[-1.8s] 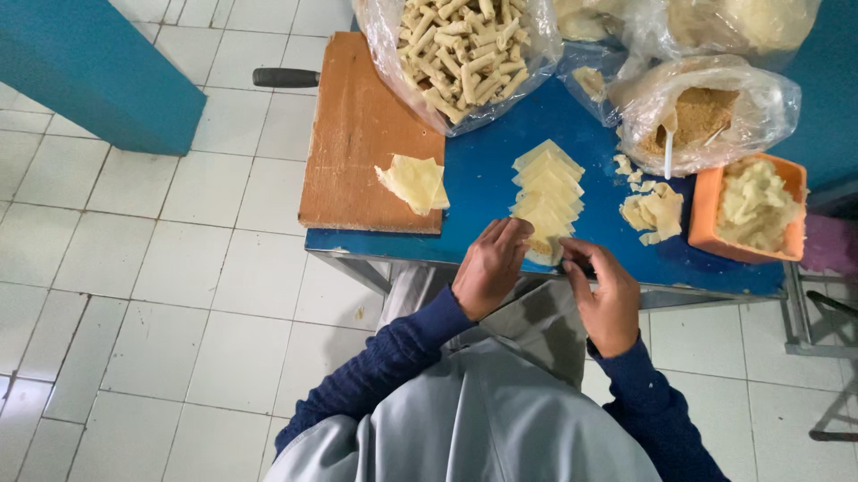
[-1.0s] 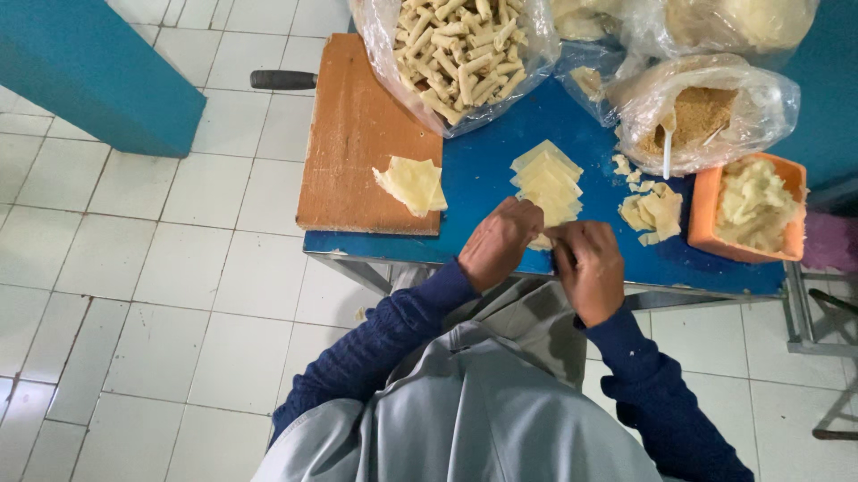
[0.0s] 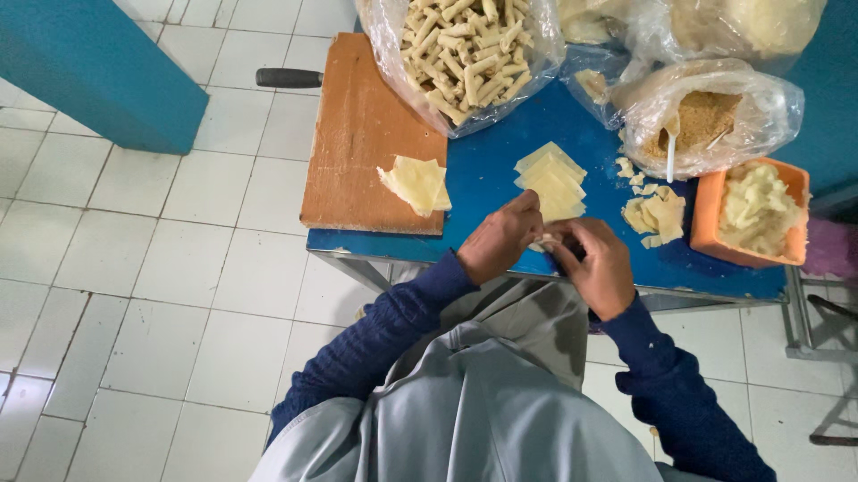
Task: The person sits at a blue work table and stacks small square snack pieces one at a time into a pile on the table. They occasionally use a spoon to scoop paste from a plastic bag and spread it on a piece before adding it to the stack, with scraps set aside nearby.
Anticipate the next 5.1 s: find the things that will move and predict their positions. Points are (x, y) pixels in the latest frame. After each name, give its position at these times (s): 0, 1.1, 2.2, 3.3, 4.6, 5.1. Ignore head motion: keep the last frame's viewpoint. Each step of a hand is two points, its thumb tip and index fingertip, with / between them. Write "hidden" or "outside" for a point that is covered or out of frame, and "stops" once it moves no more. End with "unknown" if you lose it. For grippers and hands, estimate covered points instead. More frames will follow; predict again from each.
white plastic spoon: (672, 150) (672, 150) (678, 138) (677, 129) (572, 243) (566, 240)
square yellow pastry wrapper: (546, 240) (539, 217) hidden hidden hidden hidden
left hand: (538, 235)/(535, 232) (535, 271)/(544, 242) (536, 264)/(546, 236) (531, 267)/(544, 238) (521, 240)/(510, 226) (525, 230)/(521, 229)
right hand: (551, 245)/(554, 230) (551, 218)/(543, 179) (669, 154)/(690, 129) (676, 144)/(677, 136) (601, 271)/(595, 250) (614, 272)/(595, 248)

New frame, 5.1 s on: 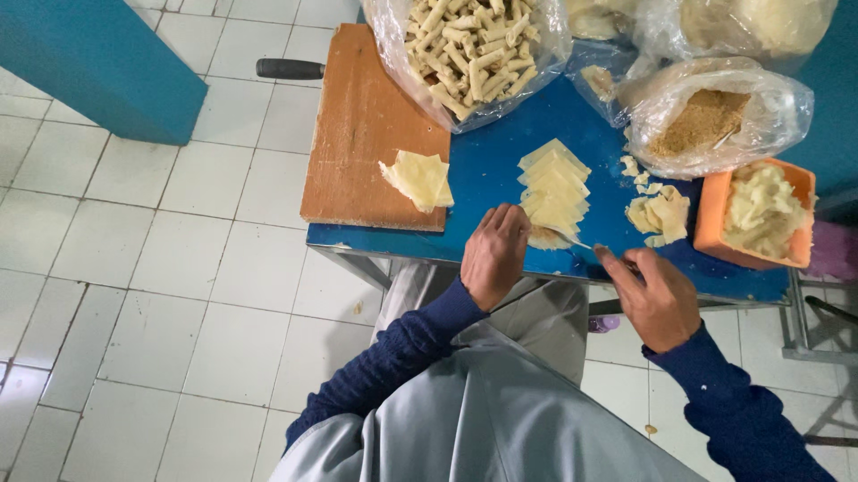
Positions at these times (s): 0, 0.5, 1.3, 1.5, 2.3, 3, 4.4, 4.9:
white plastic spoon: (568, 238) (701, 167) (680, 157) stops
left hand: (526, 228)/(523, 227) (536, 252)/(538, 228) (531, 240)/(541, 226) (534, 242)/(540, 229) (540, 257)/(541, 229) (534, 239)/(535, 229) (542, 227)/(540, 219) (534, 221)/(534, 217)
right hand: (616, 271)/(597, 247) (723, 203)/(720, 190) (556, 248)/(566, 227) (553, 243)/(558, 226) (566, 239)/(563, 227) (564, 239)/(552, 225) (552, 225)/(552, 215) (560, 233)/(555, 216)

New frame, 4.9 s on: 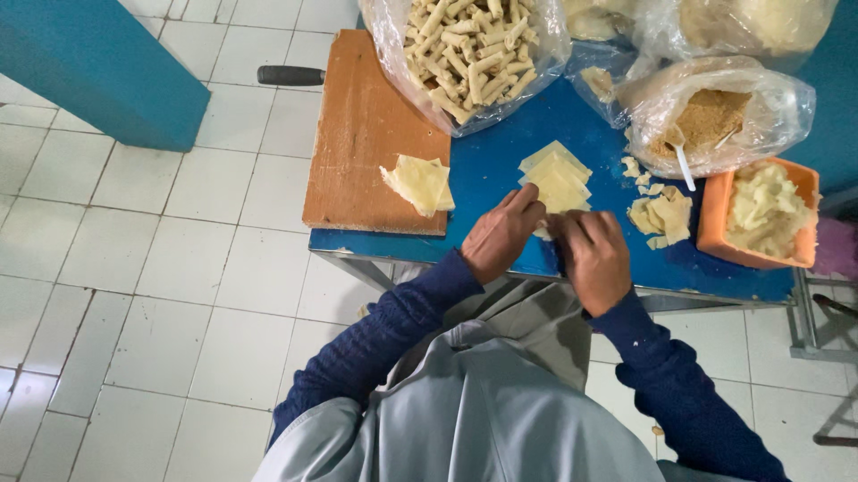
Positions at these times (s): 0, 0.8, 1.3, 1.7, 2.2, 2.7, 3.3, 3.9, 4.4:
white plastic spoon: (682, 158) (682, 158) (682, 158) (682, 158) (698, 149) (674, 151) (661, 191) (574, 225) (581, 226)
square yellow pastry wrapper: (546, 228) (544, 206) (533, 67) hidden hidden hidden hidden hidden hidden
left hand: (536, 223)/(536, 219) (538, 256)/(547, 232) (544, 259)/(558, 234) (537, 266)/(555, 237) (537, 265)/(550, 239) (536, 265)/(550, 238) (525, 233)/(514, 215) (525, 220)/(522, 216) (526, 227)/(550, 207)
right hand: (562, 234)/(557, 218) (554, 212)/(544, 171) (583, 79)/(583, 36) (719, 168)/(721, 153) (686, 189)/(705, 175) (682, 169)/(683, 166) (678, 222)/(675, 205) (612, 245)/(603, 231) (620, 239)/(606, 223)

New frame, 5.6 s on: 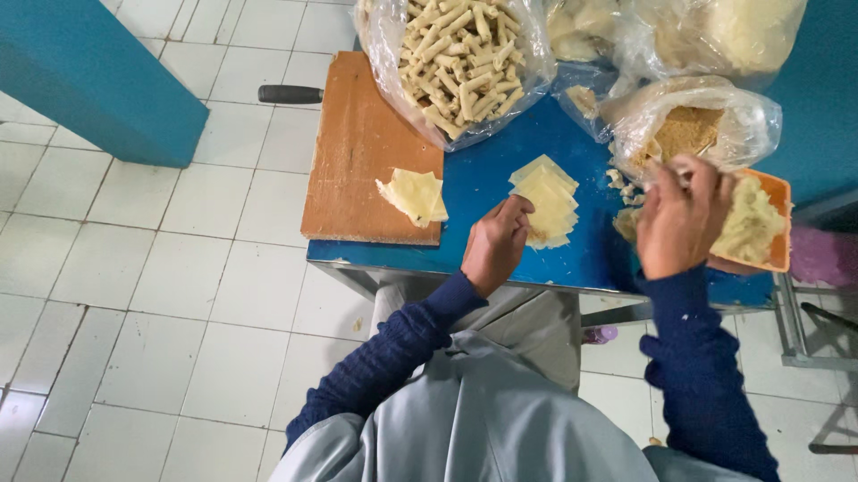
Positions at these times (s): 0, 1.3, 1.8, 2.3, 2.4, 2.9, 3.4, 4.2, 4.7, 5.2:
left hand: (522, 225)/(528, 211) (531, 235)/(535, 228) (527, 227)/(531, 225) (530, 227)/(533, 224) (529, 222)/(530, 220) (530, 219)/(528, 219) (530, 226)/(530, 222) (519, 217)/(530, 213) (516, 222)/(526, 207) (528, 219)/(530, 218)
right hand: (650, 192)/(646, 178) (557, 222)/(557, 218) (550, 236)/(547, 225) (545, 233)/(546, 225) (546, 228)/(546, 223) (540, 233)/(547, 222) (542, 226)/(546, 222) stops

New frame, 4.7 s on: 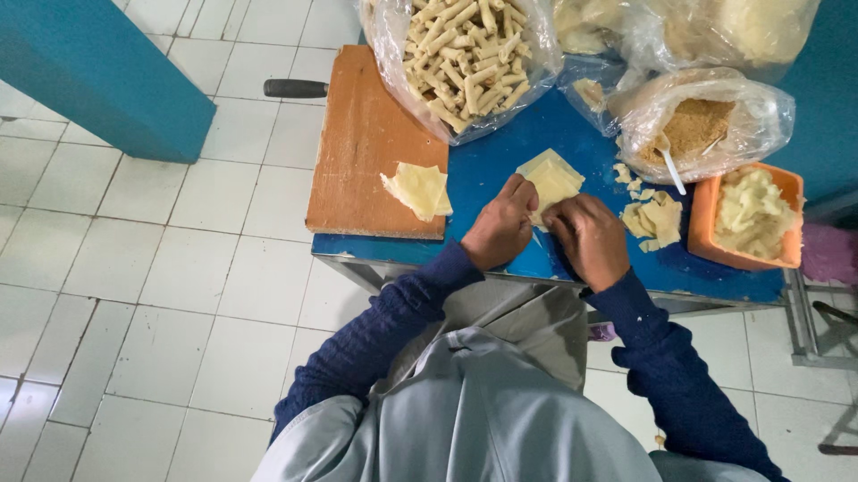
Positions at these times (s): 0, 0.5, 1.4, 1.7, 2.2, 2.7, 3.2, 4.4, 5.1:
white plastic spoon: (670, 162) (670, 162) (670, 162) (670, 162) (670, 162) (671, 165) (667, 163) (655, 195) (566, 221)
square yellow pastry wrapper: (539, 217) (543, 219) (554, 203) (544, 200) (517, 51) hidden hidden hidden hidden
left hand: (521, 218)/(531, 202) (533, 214)/(536, 214) (519, 250)/(535, 230) (519, 252)/(538, 232) (534, 252)/(551, 233) (538, 252)/(549, 234) (534, 251)/(549, 234) (525, 227)/(513, 210) (520, 217)/(516, 207)
right hand: (549, 219)/(553, 217) (549, 220)/(549, 214) (567, 211)/(550, 178) (553, 208)/(546, 173) (572, 76)/(564, 42) (671, 199)/(682, 180) (666, 186)/(679, 179) (670, 222)/(669, 210) (605, 243)/(591, 224)

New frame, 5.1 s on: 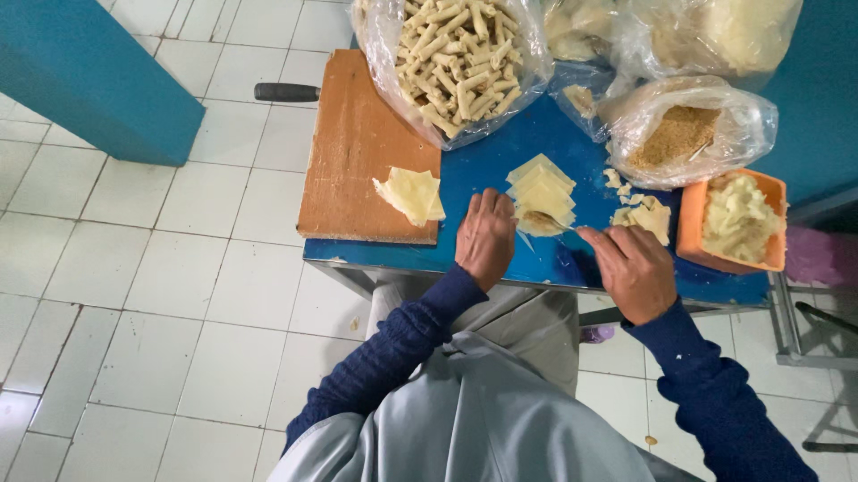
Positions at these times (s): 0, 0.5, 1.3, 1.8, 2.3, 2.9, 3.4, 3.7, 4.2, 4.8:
white plastic spoon: (558, 225) (647, 196) (652, 162) stops
left hand: (512, 221)/(508, 211) (510, 226)/(519, 208) (513, 216)/(526, 201) (521, 215)/(529, 194) (529, 215)/(532, 194) (528, 211)/(534, 209) (523, 222)/(535, 212) (536, 220)/(532, 212) (536, 215)/(536, 207) (514, 210)/(532, 196)
right hand: (596, 247)/(582, 228) (673, 223)/(672, 215) (566, 225)/(576, 219) (571, 230)/(560, 211) (563, 232)/(556, 210) (556, 211)/(555, 203) (549, 222)/(548, 212) (548, 220)/(547, 212) (545, 213)/(549, 203) (545, 213)/(546, 205)

